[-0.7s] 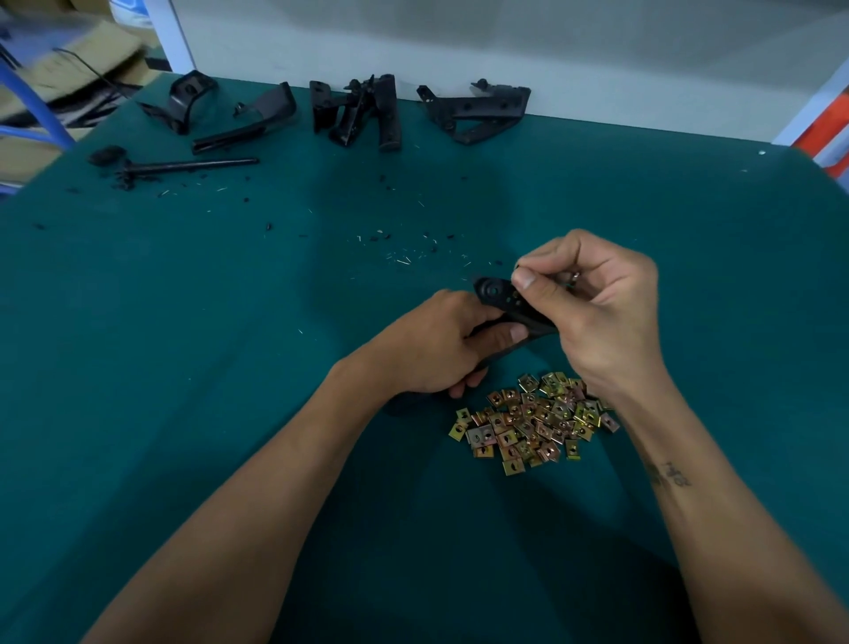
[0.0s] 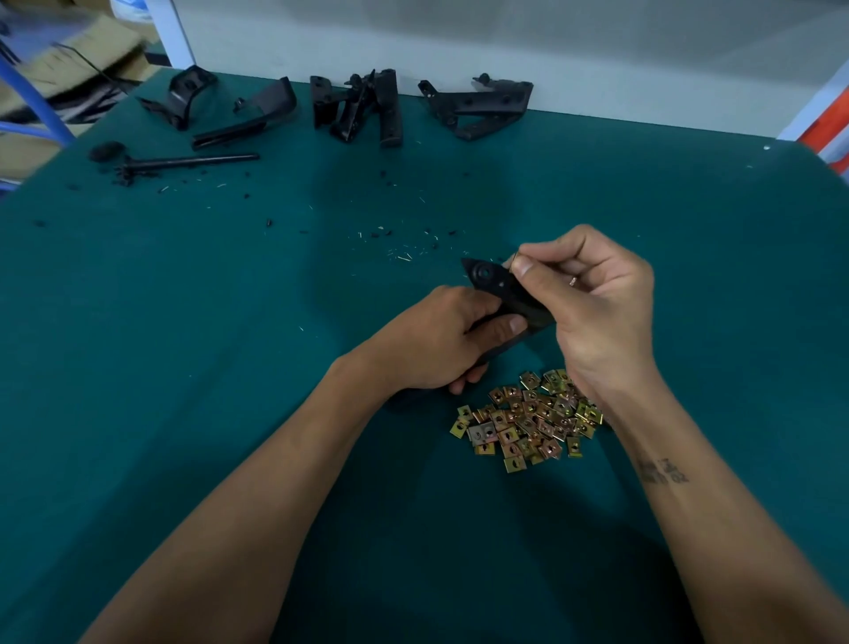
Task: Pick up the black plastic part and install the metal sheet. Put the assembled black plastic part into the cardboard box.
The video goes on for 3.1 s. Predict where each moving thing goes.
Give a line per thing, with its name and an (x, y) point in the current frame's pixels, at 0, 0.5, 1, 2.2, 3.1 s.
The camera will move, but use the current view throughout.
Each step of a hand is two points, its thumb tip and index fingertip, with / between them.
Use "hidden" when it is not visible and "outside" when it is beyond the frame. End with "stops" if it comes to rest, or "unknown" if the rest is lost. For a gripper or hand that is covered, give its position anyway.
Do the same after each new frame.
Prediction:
curved black plastic part: (512, 296) (511, 299) (494, 292) (420, 215) outside
small brass-colored metal clip: (512, 260) (512, 264) hidden (360, 172) outside
left hand: (515, 317)/(502, 341) (517, 316)/(498, 343) (517, 316)/(499, 344) (398, 214)/(436, 248) outside
right hand: (515, 262)/(524, 257) (513, 263)/(522, 260) (507, 279)/(512, 282) (460, 325)/(465, 356) outside

